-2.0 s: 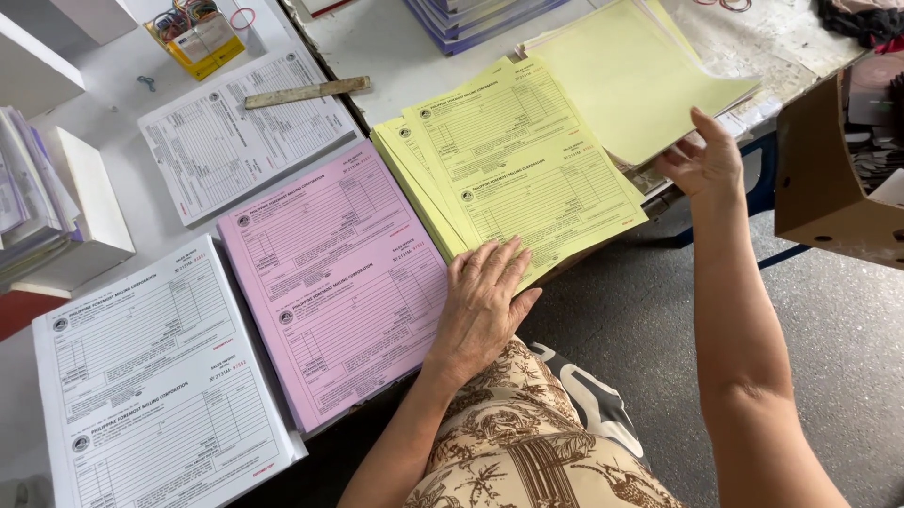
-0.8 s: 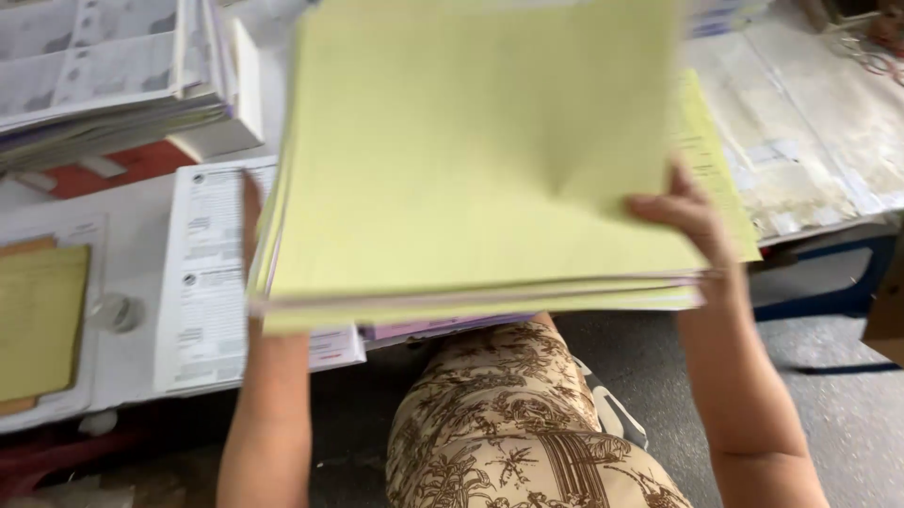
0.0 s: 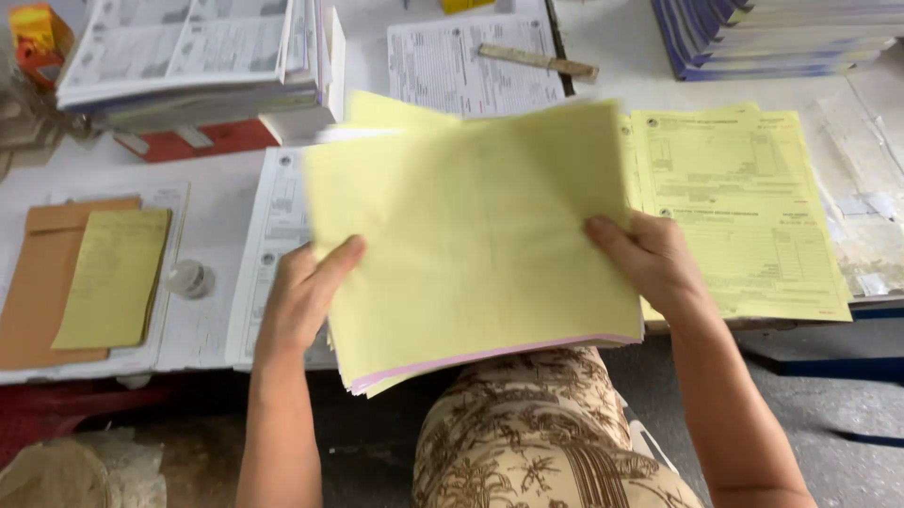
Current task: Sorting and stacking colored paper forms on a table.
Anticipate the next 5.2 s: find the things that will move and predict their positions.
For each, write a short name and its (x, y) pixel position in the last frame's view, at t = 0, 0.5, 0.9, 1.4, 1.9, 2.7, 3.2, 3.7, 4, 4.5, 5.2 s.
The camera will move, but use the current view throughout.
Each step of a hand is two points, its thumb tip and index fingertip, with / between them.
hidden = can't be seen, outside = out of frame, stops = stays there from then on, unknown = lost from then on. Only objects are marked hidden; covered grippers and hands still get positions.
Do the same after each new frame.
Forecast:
stack of collated yellow, pink and white forms with a blank yellow back: (477, 243) (515, 223) (521, 193) (520, 187) (509, 206) (498, 266) (503, 272) (530, 197) (516, 197) (517, 184) (513, 190)
left hand: (361, 249)/(368, 257) (398, 276)/(362, 246) (382, 233)/(342, 200) (366, 241)/(315, 196) (428, 190)/(450, 152) (419, 253)/(415, 191) (408, 250)/(396, 273) (359, 260)/(371, 261) (360, 216)/(309, 126) (387, 237)/(330, 190) (393, 236)/(370, 194)
right hand: (591, 226)/(583, 220) (611, 230)/(625, 199) (652, 208)/(679, 177) (624, 220)/(632, 193) (577, 188)/(576, 180) (581, 239)/(574, 180) (576, 227)/(579, 195) (669, 226)/(661, 202) (648, 186)/(773, 73) (625, 209)/(671, 165) (613, 227)/(645, 177)

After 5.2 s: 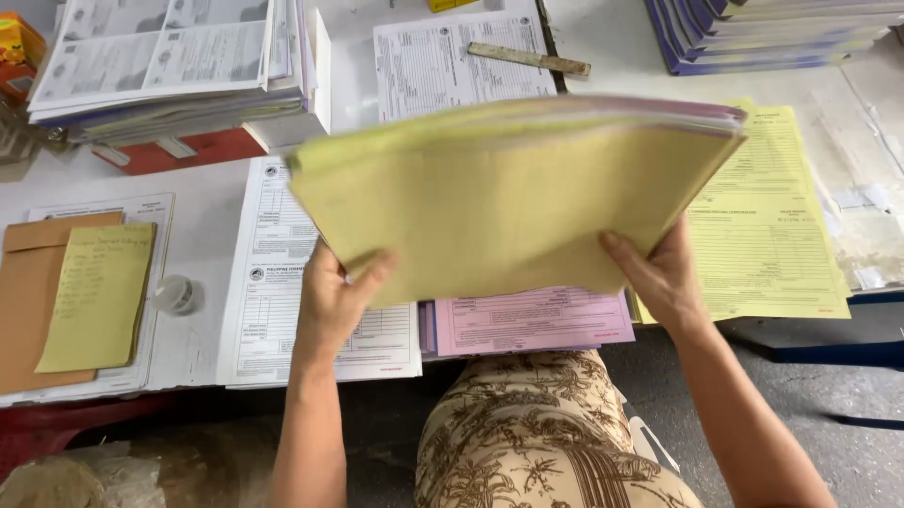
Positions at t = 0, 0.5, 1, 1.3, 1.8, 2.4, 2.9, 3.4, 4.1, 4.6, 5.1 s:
stack of collated yellow, pink and white forms with a blank yellow back: (511, 198) (553, 235) (557, 267) (525, 285) (522, 251) (551, 206) (551, 199) (552, 189) (529, 207) (495, 274) (534, 282)
left hand: (390, 250)/(365, 206) (472, 223)/(506, 196) (445, 237)/(484, 198) (452, 271)/(420, 208) (395, 251)/(404, 282) (370, 252)/(316, 200) (368, 261)/(271, 177) (414, 219)/(385, 175) (445, 202)/(456, 173) (418, 211)/(418, 194) (462, 253)/(431, 197)
right hand: (615, 232)/(646, 179) (607, 230)/(623, 172) (599, 248)/(621, 167) (588, 256)/(599, 193) (645, 210)/(641, 184) (746, 207)/(833, 133) (705, 222)/(785, 148) (676, 199)/(721, 149) (607, 189)/(606, 173) (570, 283)/(531, 251) (605, 246)/(607, 201)

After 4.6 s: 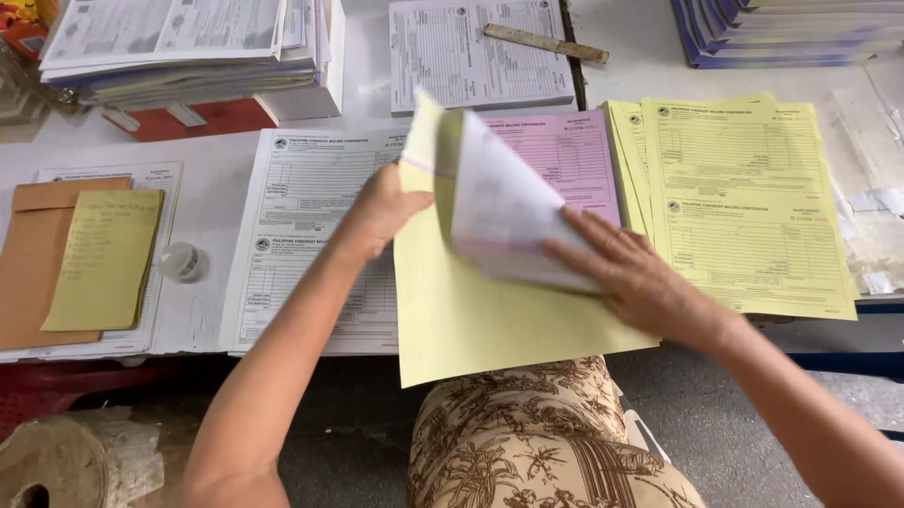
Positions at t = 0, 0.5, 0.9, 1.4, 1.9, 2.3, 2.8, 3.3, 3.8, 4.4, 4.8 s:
stack of collated yellow, pink and white forms with a blank yellow back: (508, 261) (549, 271) (543, 218) (575, 198) (563, 212) (550, 146) (511, 206) (500, 226) (517, 239) (527, 180) (598, 141)
left hand: (434, 192)/(435, 175) (478, 236)/(450, 176) (428, 217)/(437, 235) (403, 252)/(406, 226) (429, 236)/(393, 185) (305, 132)/(274, 83) (448, 207)/(441, 157) (439, 175)/(445, 166) (456, 193)/(448, 172) (434, 135)/(441, 137) (457, 166)/(452, 126)
right hand: (584, 275)/(548, 238) (624, 239)/(629, 193) (665, 204)/(651, 195) (750, 255)/(755, 233) (670, 246)/(719, 153) (663, 224)/(662, 203) (649, 205)/(599, 204) (562, 242)/(565, 191) (569, 174)/(574, 148) (632, 128)/(622, 128) (713, 162)/(727, 142)

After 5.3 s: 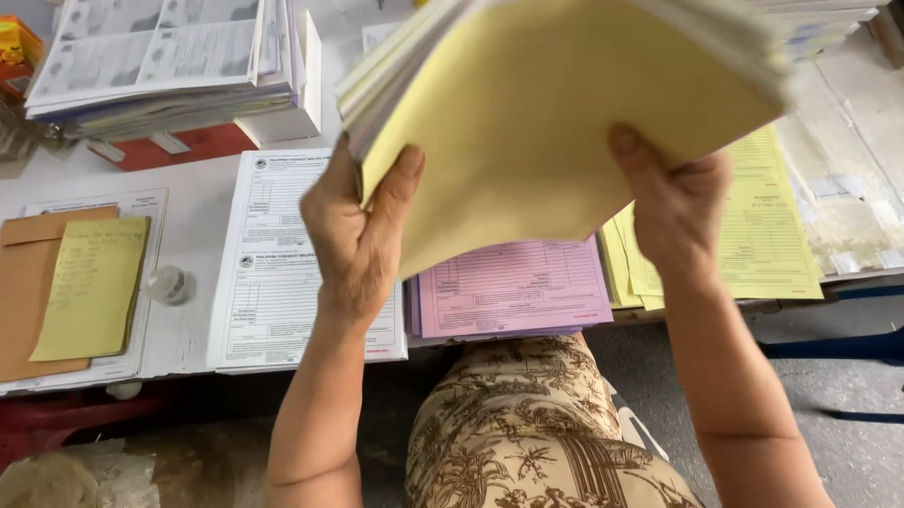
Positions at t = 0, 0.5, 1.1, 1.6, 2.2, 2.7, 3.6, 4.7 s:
stack of collated yellow, pink and white forms with a blank yellow back: (537, 124) (501, 164) (499, 238) (523, 263) (551, 116) (535, 143) (486, 248) (529, 225)
left hand: (409, 170)/(402, 139) (423, 145)/(412, 113) (435, 188)/(439, 170) (454, 196)/(443, 167) (410, 148)/(409, 94) (429, 194)/(420, 162) (404, 307)/(427, 296) (381, 255)/(364, 226)
right hand: (620, 146)/(615, 150) (571, 135)/(583, 105) (547, 207)/(521, 161) (554, 202)/(551, 157) (689, 90)/(671, 90) (625, 159)/(669, 109) (631, 198)/(599, 222) (651, 234)/(676, 211)

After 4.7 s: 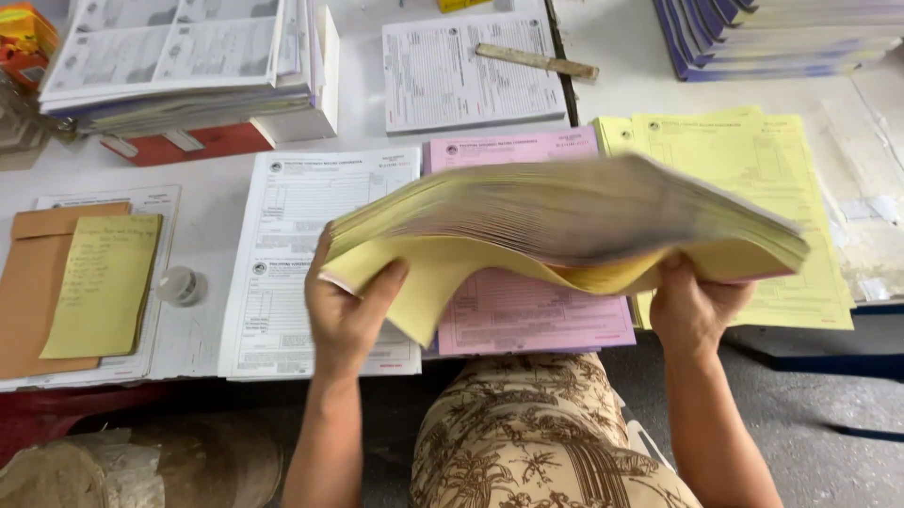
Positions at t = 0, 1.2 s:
stack of collated yellow, pink and white forms with a blank yellow back: (551, 237) (542, 197)
left hand: (400, 263)/(382, 232) (396, 237)/(389, 214)
right hand: (673, 251)/(699, 228) (648, 220)/(658, 198)

